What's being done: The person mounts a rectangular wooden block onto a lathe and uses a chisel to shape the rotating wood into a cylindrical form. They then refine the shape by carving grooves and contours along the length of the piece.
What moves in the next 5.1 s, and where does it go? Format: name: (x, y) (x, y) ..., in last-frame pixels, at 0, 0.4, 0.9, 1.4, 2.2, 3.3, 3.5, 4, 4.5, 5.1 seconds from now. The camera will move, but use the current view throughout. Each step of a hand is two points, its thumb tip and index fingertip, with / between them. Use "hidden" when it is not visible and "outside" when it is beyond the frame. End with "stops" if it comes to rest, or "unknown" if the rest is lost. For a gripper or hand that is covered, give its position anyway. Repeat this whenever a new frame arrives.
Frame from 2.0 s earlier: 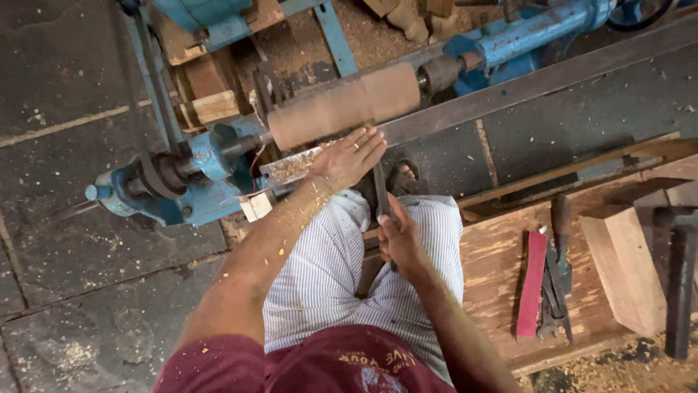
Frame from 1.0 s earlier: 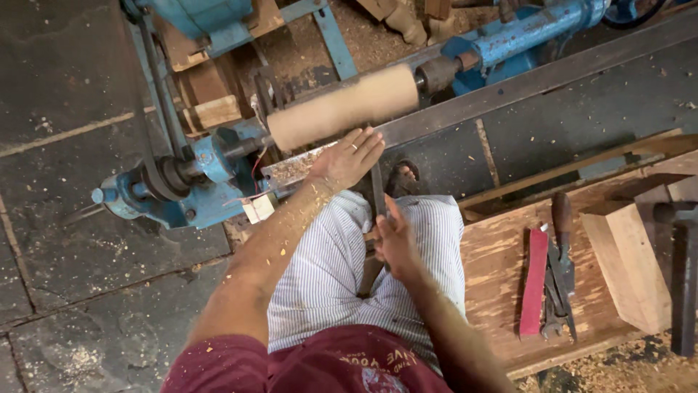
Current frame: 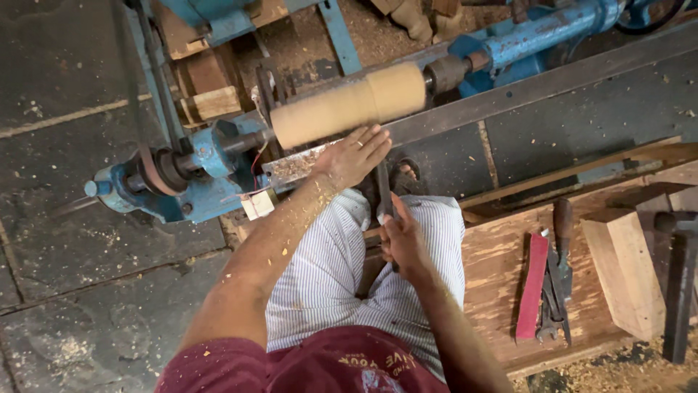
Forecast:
long metal turning chisel: (385, 203) (401, 197) (378, 203) (391, 203) (351, 257) (380, 204) (380, 205) (386, 199) (366, 206) (385, 197)
left hand: (368, 164)/(387, 141) (367, 161)/(381, 138) (364, 161)/(385, 140) (368, 163)/(385, 140) (326, 257)/(328, 252) (360, 167)/(382, 145) (360, 169)/(378, 145) (358, 170)/(370, 145) (356, 168)/(375, 142) (356, 169)/(364, 145)
right hand: (384, 219)/(386, 194) (405, 214)/(400, 190) (377, 217)/(383, 195) (392, 219)/(391, 192) (360, 273)/(348, 252) (381, 220)/(383, 202) (380, 222)/(384, 198) (390, 221)/(391, 193) (362, 219)/(369, 197) (394, 221)/(393, 195)

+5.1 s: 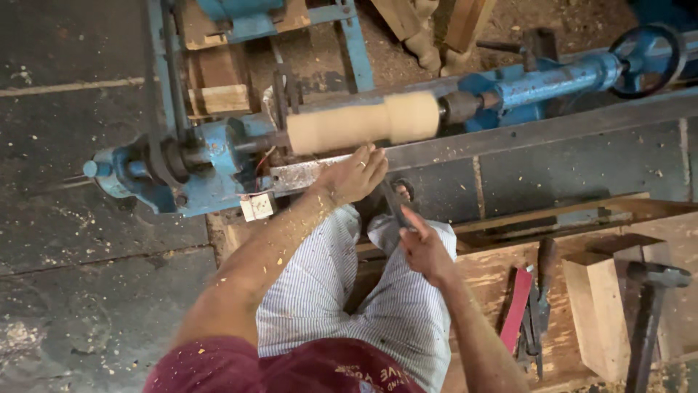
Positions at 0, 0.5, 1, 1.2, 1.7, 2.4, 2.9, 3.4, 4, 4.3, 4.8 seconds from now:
long metal turning chisel: (396, 211) (392, 212) (375, 218) (379, 218) (394, 212) (365, 226) (383, 216) (377, 215) (364, 226) (363, 225) (358, 224)
left hand: (371, 180)/(382, 158) (371, 180)/(383, 158) (364, 178)/(385, 159) (356, 182)/(374, 162) (363, 183)/(373, 163) (355, 183)/(377, 162) (352, 185)/(368, 162) (354, 185)/(368, 161) (357, 181)/(381, 161) (360, 177)/(384, 159) (338, 184)/(360, 164)
right hand: (402, 235)/(402, 209) (396, 235)/(397, 213) (372, 232)/(380, 209) (378, 240)/(382, 214) (405, 230)/(401, 209) (363, 238)/(373, 215) (389, 237)/(388, 212) (380, 235)/(381, 213) (358, 236)/(367, 215) (357, 233)/(368, 211) (356, 239)/(365, 216)

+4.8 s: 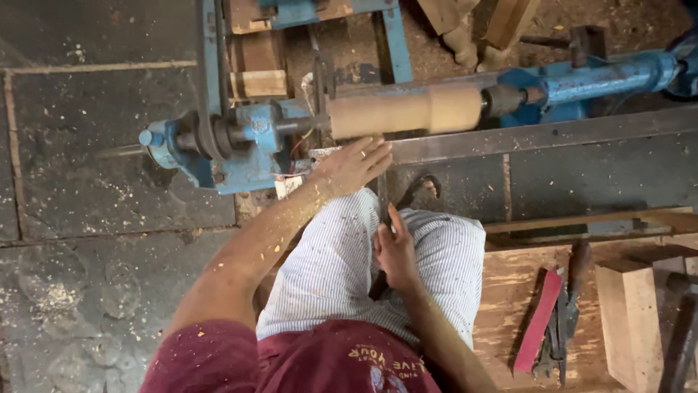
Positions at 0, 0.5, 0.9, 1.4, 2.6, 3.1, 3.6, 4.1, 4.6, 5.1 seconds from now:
long metal turning chisel: (384, 214) (398, 202) (383, 213) (379, 213) (373, 216) (381, 215) (365, 219) (381, 208) (383, 207) (361, 219)
left hand: (366, 174)/(389, 154) (365, 173)/(379, 153) (363, 176)/(381, 154) (362, 175)/(383, 154) (358, 175)/(381, 154) (357, 177)/(373, 159) (350, 180)/(375, 160) (359, 178)/(368, 158) (359, 179)/(367, 159) (349, 181)/(365, 160)
right hand: (381, 229)/(390, 207) (409, 224)/(406, 203) (384, 231)/(390, 210) (377, 231)/(383, 209) (369, 230)/(378, 208) (384, 233)/(388, 211) (361, 233)/(372, 211) (385, 229)/(386, 205) (389, 226)/(390, 203) (358, 232)/(368, 211)

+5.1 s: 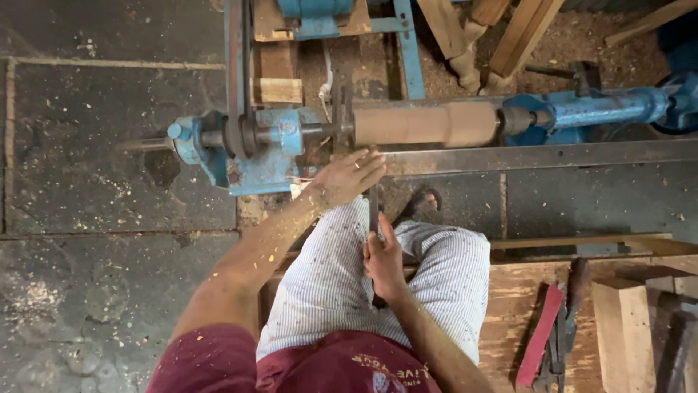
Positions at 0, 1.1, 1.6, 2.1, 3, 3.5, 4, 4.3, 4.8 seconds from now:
long metal turning chisel: (373, 222) (378, 216) (375, 217) (391, 211) (373, 217) (384, 212) (397, 207) (400, 207) (391, 216)
left hand: (364, 183)/(382, 165) (366, 177)/(376, 163) (366, 180)/(378, 164) (366, 178)/(375, 162) (371, 180)/(389, 163) (374, 179)/(381, 162) (374, 179)/(381, 159) (374, 177)/(382, 156) (375, 181)/(396, 161)
right hand: (369, 235)/(378, 215) (380, 234)/(386, 213) (375, 235)/(382, 213) (396, 227)/(396, 206) (368, 235)/(379, 215) (386, 235)/(390, 213) (404, 228)/(403, 206) (410, 222)/(407, 201) (391, 235)/(394, 214)

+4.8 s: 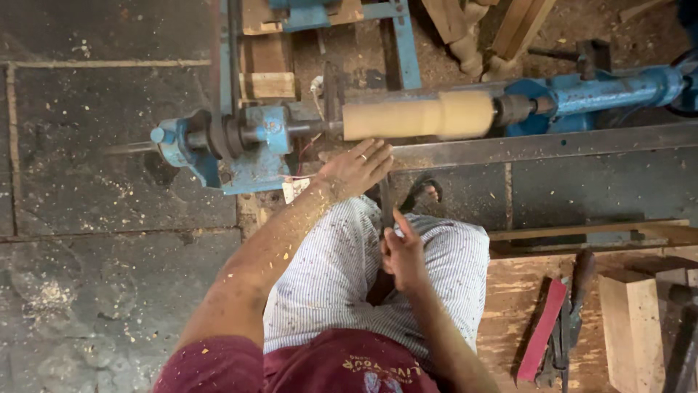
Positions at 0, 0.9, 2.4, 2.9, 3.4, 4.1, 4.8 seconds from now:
long metal turning chisel: (387, 214) (423, 227) (373, 214) (378, 210) (371, 219) (394, 224) (399, 245)
left hand: (370, 179)/(391, 158) (296, 192)/(310, 164) (360, 176)/(364, 163) (353, 179)/(364, 160) (353, 185)/(358, 160) (371, 198)/(383, 176) (389, 184)/(391, 165)
right hand: (387, 233)/(390, 212) (411, 236)/(421, 218) (375, 231)/(379, 211) (383, 226)/(383, 206) (374, 243)/(375, 220) (391, 240)/(397, 219) (398, 267)/(402, 239)

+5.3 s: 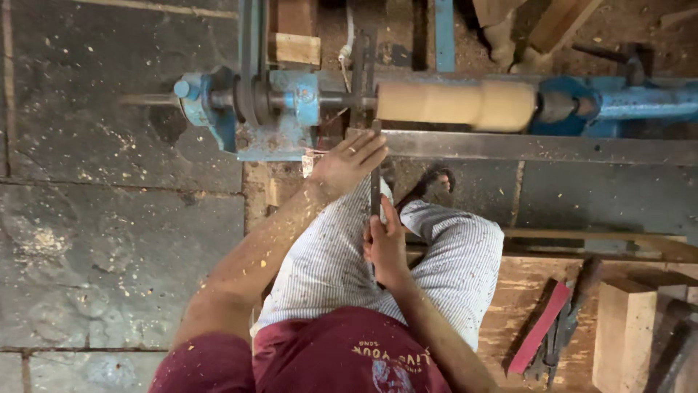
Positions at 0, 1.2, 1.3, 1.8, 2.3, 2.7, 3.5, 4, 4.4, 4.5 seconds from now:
long metal turning chisel: (375, 201) (384, 197) (384, 197) (392, 201) (436, 218) (467, 236) (448, 207) stops
left hand: (364, 167)/(382, 147) (374, 158)/(385, 141) (372, 160)/(384, 141) (374, 164)/(389, 143) (422, 184)/(452, 179) (467, 238)/(463, 233) (431, 168)/(454, 157) (431, 165)/(452, 150) stops
right hand: (373, 220)/(382, 198) (383, 215)/(389, 194) (383, 214)/(390, 193) (389, 216)/(396, 195) (434, 236)/(443, 211) (471, 248)/(487, 228) (449, 229)/(451, 205) (450, 226)/(454, 201) stops

